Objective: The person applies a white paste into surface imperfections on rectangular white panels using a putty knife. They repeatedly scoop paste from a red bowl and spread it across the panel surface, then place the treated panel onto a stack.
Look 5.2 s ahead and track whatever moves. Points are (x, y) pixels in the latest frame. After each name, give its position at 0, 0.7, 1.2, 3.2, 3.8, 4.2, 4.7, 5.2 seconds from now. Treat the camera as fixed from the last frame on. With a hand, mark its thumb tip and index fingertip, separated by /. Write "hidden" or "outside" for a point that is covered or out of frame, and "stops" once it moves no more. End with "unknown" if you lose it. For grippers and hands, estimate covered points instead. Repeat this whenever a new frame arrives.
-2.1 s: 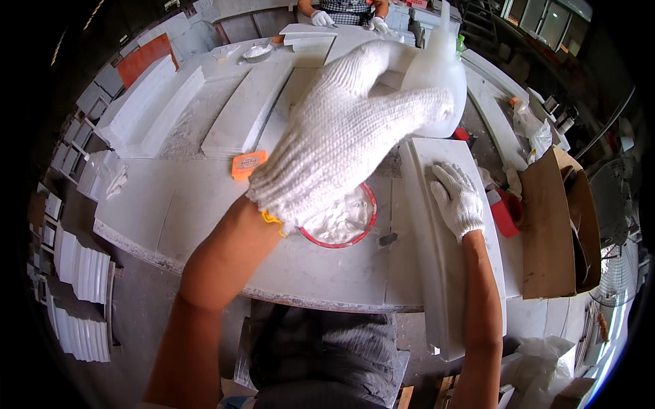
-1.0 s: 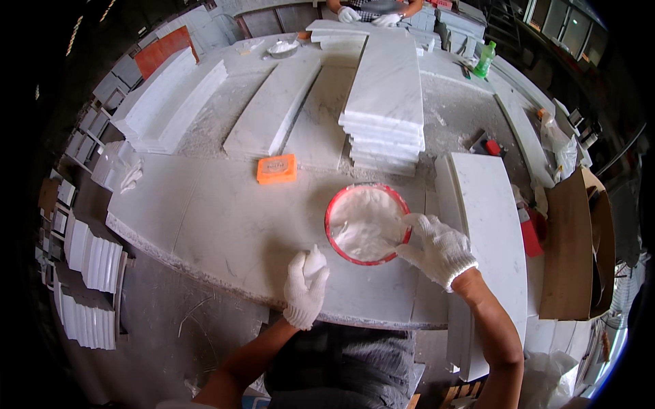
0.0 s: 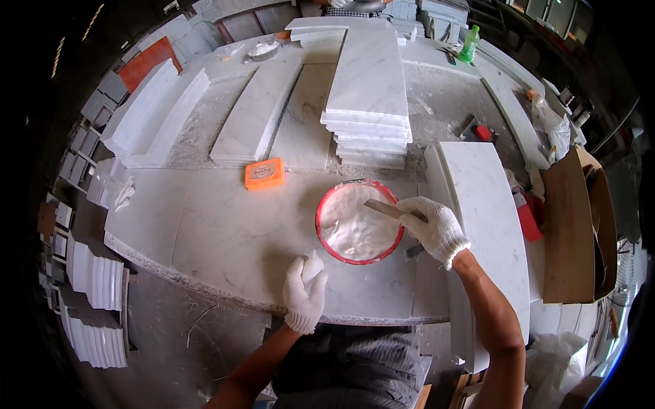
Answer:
translucent white squeeze bottle: (312, 268) (315, 270) (315, 270) (410, 339) (404, 306) (382, 276) (385, 278) (495, 249)
flat metal putty knife: (389, 211) (382, 222) (383, 223) (526, 250) (539, 247) (542, 255) (543, 253) (521, 234)
left hand: (324, 275)/(303, 257) (325, 278)/(305, 260) (325, 277)/(305, 259) (416, 345)/(419, 340) (410, 316)/(409, 292) (388, 285)/(381, 263) (395, 288)/(387, 266) (491, 264)/(495, 238)
right hand: (406, 219)/(403, 209) (399, 227)/(396, 221) (398, 226)/(396, 221) (534, 265)/(532, 256) (544, 267)/(547, 251) (538, 275)/(537, 266) (545, 269)/(540, 264) (531, 247)/(527, 239)

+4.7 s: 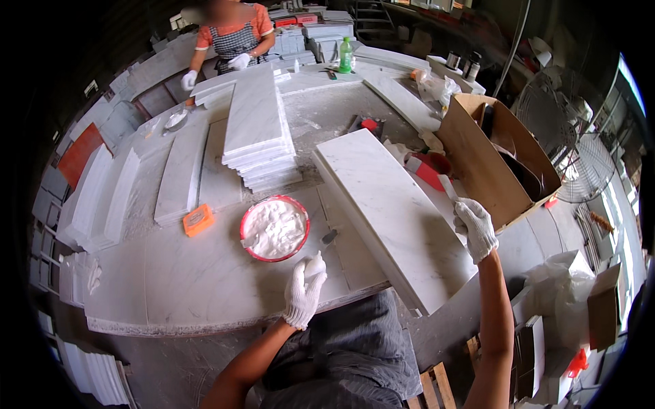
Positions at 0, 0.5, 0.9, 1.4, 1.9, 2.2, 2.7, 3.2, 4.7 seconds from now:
translucent white squeeze bottle: (314, 268) (391, 205) (388, 210) (388, 209) (387, 209) (388, 199) (388, 170) (389, 172) (394, 175)
flat metal putty knife: (450, 192) (422, 187) (410, 184) (409, 186) (408, 184) (419, 174) (450, 203) (457, 203) (458, 202)
left hand: (327, 274)/(312, 258) (395, 219)/(386, 197) (397, 220)/(385, 200) (397, 219)/(385, 200) (395, 220)/(381, 201) (394, 208)/(383, 190) (384, 179)/(389, 162) (383, 178)/(393, 162) (386, 177)/(396, 164)
right hand: (459, 204)/(455, 203) (436, 193)/(432, 188) (426, 191)/(424, 191) (425, 192)/(422, 192) (424, 192)/(421, 191) (434, 182)/(431, 182) (460, 218)/(459, 212) (465, 219)/(467, 214) (467, 219)/(468, 214)

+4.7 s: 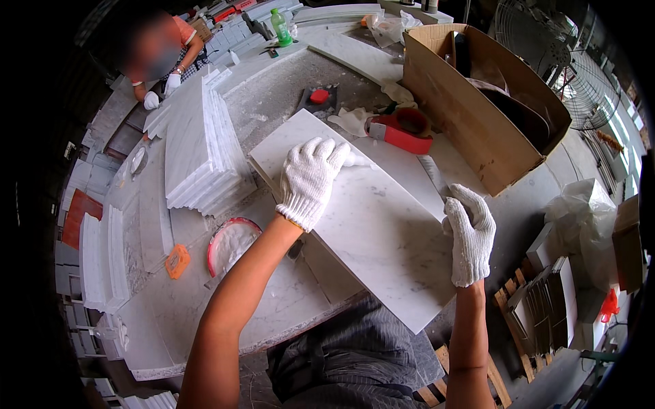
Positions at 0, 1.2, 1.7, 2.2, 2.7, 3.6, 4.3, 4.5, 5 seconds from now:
translucent white squeeze bottle: (346, 160) (349, 159) (342, 155) (266, 282) (243, 309) (238, 308) (243, 309) (243, 308) (252, 306)
flat metal putty knife: (435, 177) (440, 177) (445, 181) (434, 182) (433, 205) (271, 301) (280, 302) (290, 301) (313, 296)
left hand: (336, 165)/(344, 146) (339, 163)/(346, 146) (339, 160)/(339, 144) (286, 283)/(267, 272) (256, 312)/(240, 303) (247, 311)/(233, 301) (252, 311)/(238, 302) (257, 309)/(240, 303) (269, 307)/(253, 302)
right hand: (451, 200)/(452, 189) (455, 201)/(455, 189) (458, 202)/(458, 190) (449, 203)/(451, 189) (443, 231)/(445, 214) (293, 317)/(293, 300) (301, 318)/(302, 302) (310, 315)/(312, 301) (329, 309)/(329, 297)

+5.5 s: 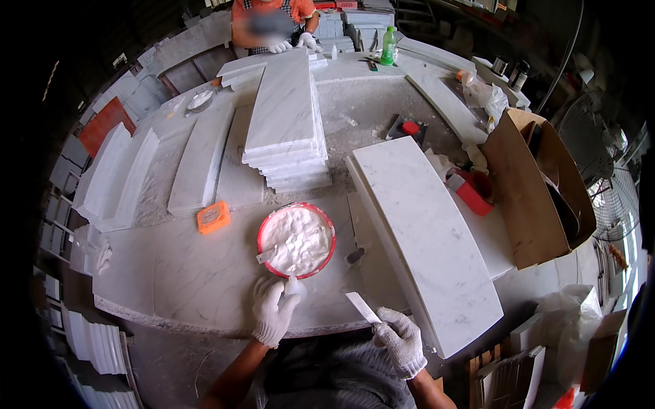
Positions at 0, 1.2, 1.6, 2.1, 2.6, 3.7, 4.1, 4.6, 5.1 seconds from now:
flat metal putty knife: (364, 310) (393, 347) (435, 344) (422, 343) (498, 222) (440, 202) (438, 198) (442, 204) (443, 208)
left hand: (298, 299)/(286, 289) (325, 287)/(322, 245) (427, 245)/(434, 203) (454, 208)/(453, 181) (424, 185)/(424, 165) (421, 180)/(421, 167) (419, 181)/(419, 166) (420, 180)/(420, 165) (425, 181)/(428, 168)
right hand: (378, 326)/(377, 316) (408, 355)/(400, 348) (444, 344)/(447, 336) (441, 340)/(446, 327) (503, 240)/(500, 227) (460, 208)/(454, 199) (458, 208)/(453, 197) (462, 214)/(457, 203) (465, 216)/(459, 206)

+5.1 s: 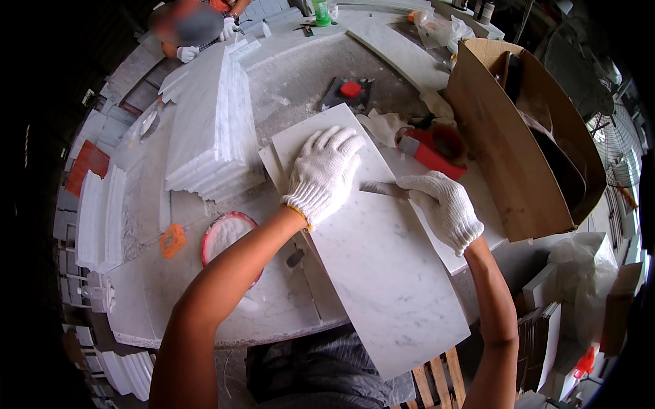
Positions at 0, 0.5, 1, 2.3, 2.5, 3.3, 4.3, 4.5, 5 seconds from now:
flat metal putty knife: (385, 189) (384, 203) (384, 198) (508, 270) (459, 218) (393, 186) (491, 217) (522, 266) (548, 293)
left hand: (357, 158)/(360, 139) (357, 158)/(359, 139) (356, 157)/(358, 140) (422, 294)/(430, 265) (412, 303)/(422, 287) (412, 302)/(420, 286) (416, 292)/(423, 268) (385, 210)/(380, 173) (425, 400)/(453, 361)
right hand: (417, 195)/(407, 183) (420, 206)/(408, 194) (419, 205)/(409, 193) (503, 293)/(508, 266) (470, 245)/(473, 219) (418, 198)/(410, 183) (494, 249)/(500, 223) (510, 294)/(522, 273) (524, 320)/(533, 298)

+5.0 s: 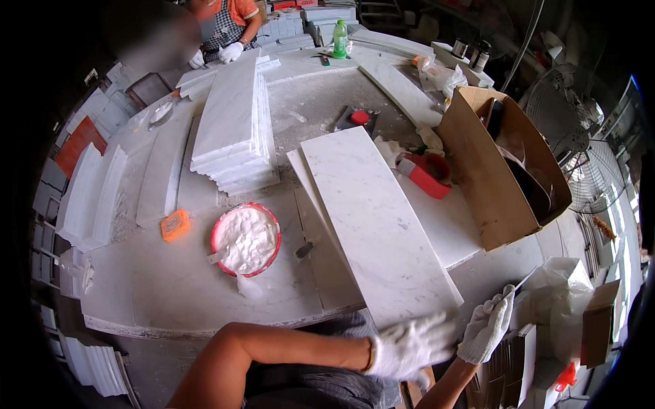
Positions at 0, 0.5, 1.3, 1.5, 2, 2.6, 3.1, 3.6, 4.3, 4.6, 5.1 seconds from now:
flat metal putty knife: (523, 280) (480, 310) (489, 303) (488, 302) (491, 308) (446, 291) hidden hidden (449, 293) (473, 297) (453, 292)
small gray scraper blade: (304, 249) (304, 249) (304, 249) (307, 249) (309, 251) (394, 183) (414, 203) (413, 200) (306, 179) hidden hidden
left hand: (425, 381)/(445, 344) (354, 338)/(358, 333) (325, 284)/(319, 271) (306, 264)/(301, 251) (307, 258)/(301, 255) (387, 190)/(383, 186) (403, 205)/(402, 202) (404, 203)/(398, 200) (302, 194)/(298, 190) (297, 221)/(290, 220) (365, 317)/(357, 314)
right hand: (504, 303)/(510, 287) (472, 317)/(472, 309) (477, 316)/(478, 305) (477, 315)/(479, 304) (478, 318)/(480, 307) (443, 299)/(447, 291) (435, 301)/(444, 293) (435, 302)/(444, 293) (447, 300)/(449, 292) (467, 307)/(473, 295) (459, 311)/(462, 301)

